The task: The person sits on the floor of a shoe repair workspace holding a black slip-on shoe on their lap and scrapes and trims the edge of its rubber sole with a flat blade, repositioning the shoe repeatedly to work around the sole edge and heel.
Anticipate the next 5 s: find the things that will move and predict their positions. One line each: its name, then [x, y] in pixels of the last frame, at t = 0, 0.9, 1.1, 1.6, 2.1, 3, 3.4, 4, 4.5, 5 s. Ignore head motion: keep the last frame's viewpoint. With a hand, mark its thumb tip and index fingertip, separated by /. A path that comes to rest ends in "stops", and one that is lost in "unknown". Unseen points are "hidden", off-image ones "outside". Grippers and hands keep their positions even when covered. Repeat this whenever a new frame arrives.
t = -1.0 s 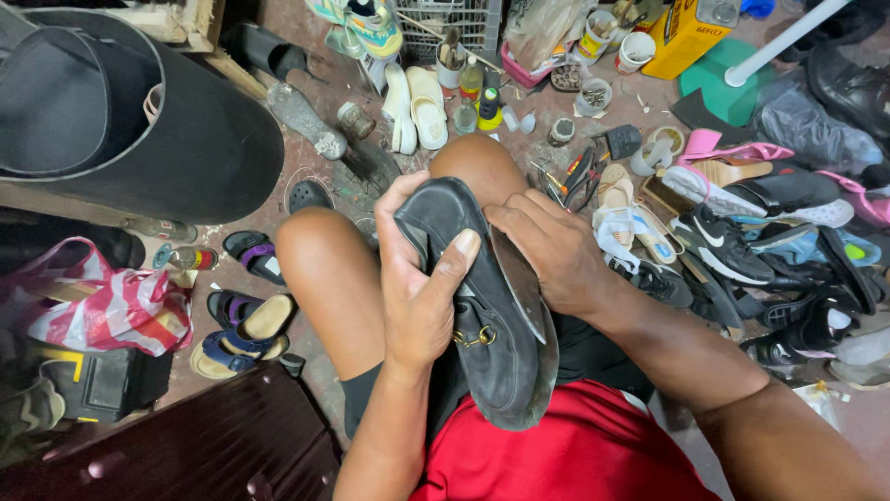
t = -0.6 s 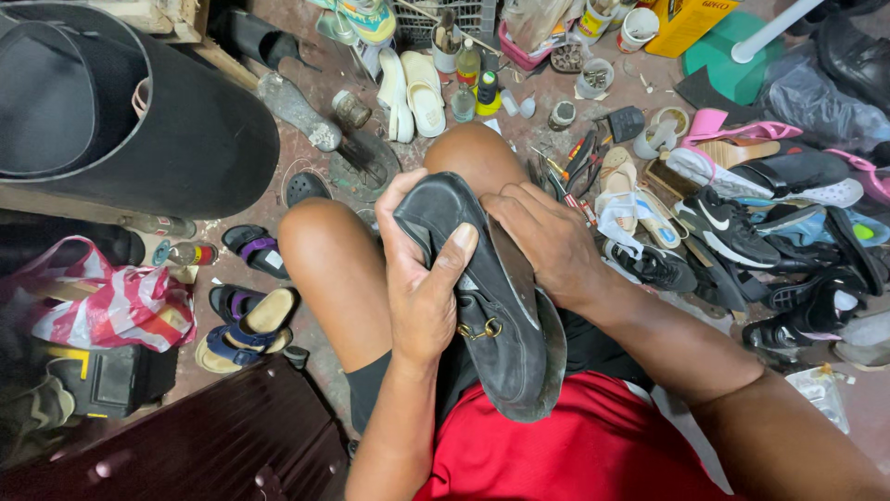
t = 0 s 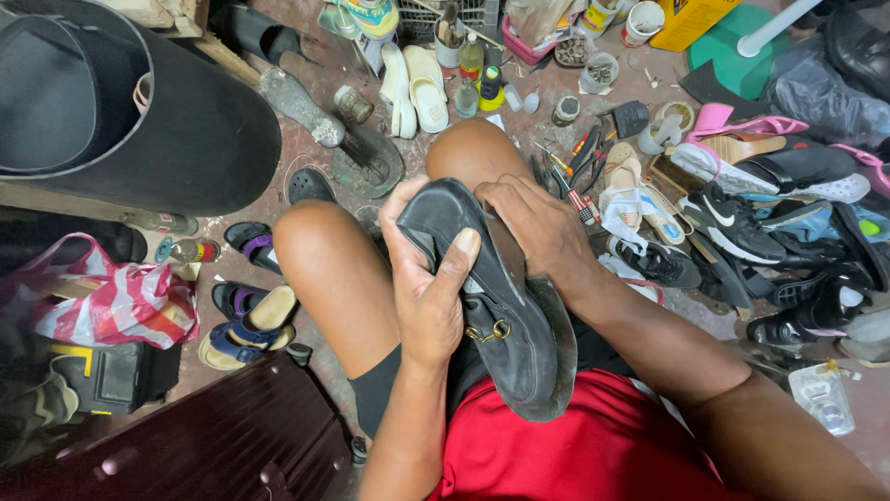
black slip-on shoe with gold buckle: [492, 299] [501, 309] [503, 305] [499, 304] [508, 308] [517, 305] [519, 301] [542, 294] [520, 276] [522, 266]
flat metal blade: [509, 260] [520, 273] [523, 272] [522, 276] [530, 278] [559, 246] [545, 274] [567, 236] [557, 266] [552, 258]
left hand: [476, 238]/[428, 186] [483, 256]/[435, 201] [484, 254]/[440, 208] [482, 251]/[434, 201] [492, 257]/[443, 208] [531, 272]/[470, 212] [536, 269]/[477, 209] [566, 274]/[509, 212] [540, 257]/[494, 205] [540, 248]/[495, 196]
right hand: [475, 241]/[480, 192] [491, 251]/[485, 212] [494, 253]/[489, 215] [494, 251]/[486, 217] [500, 253]/[493, 214] [525, 214]/[523, 197] [523, 248]/[517, 213] [537, 196]/[533, 183] [531, 252]/[533, 213] [532, 235]/[531, 200]

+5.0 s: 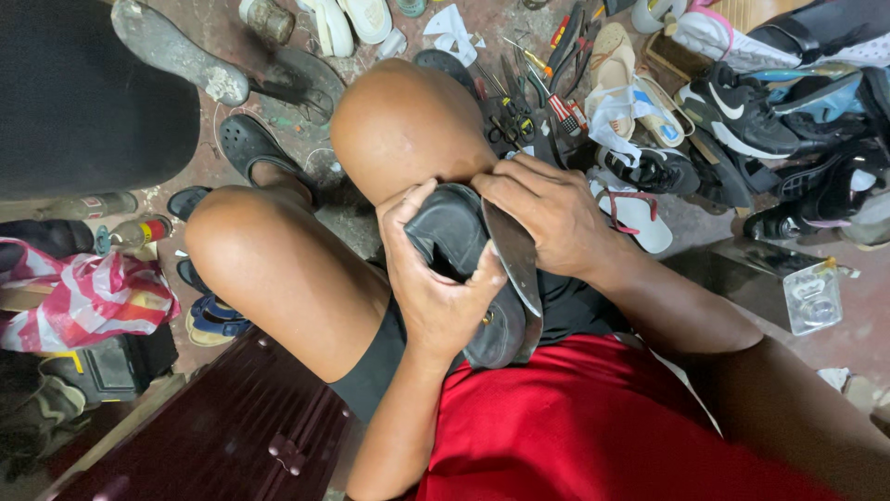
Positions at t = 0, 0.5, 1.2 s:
black slip-on shoe with gold buckle: [473, 276] [472, 261] [468, 256]
flat metal blade: [512, 252] [516, 247] [500, 231]
right hand: [486, 222]/[478, 179] [489, 217]/[480, 176] [475, 202]/[470, 159]

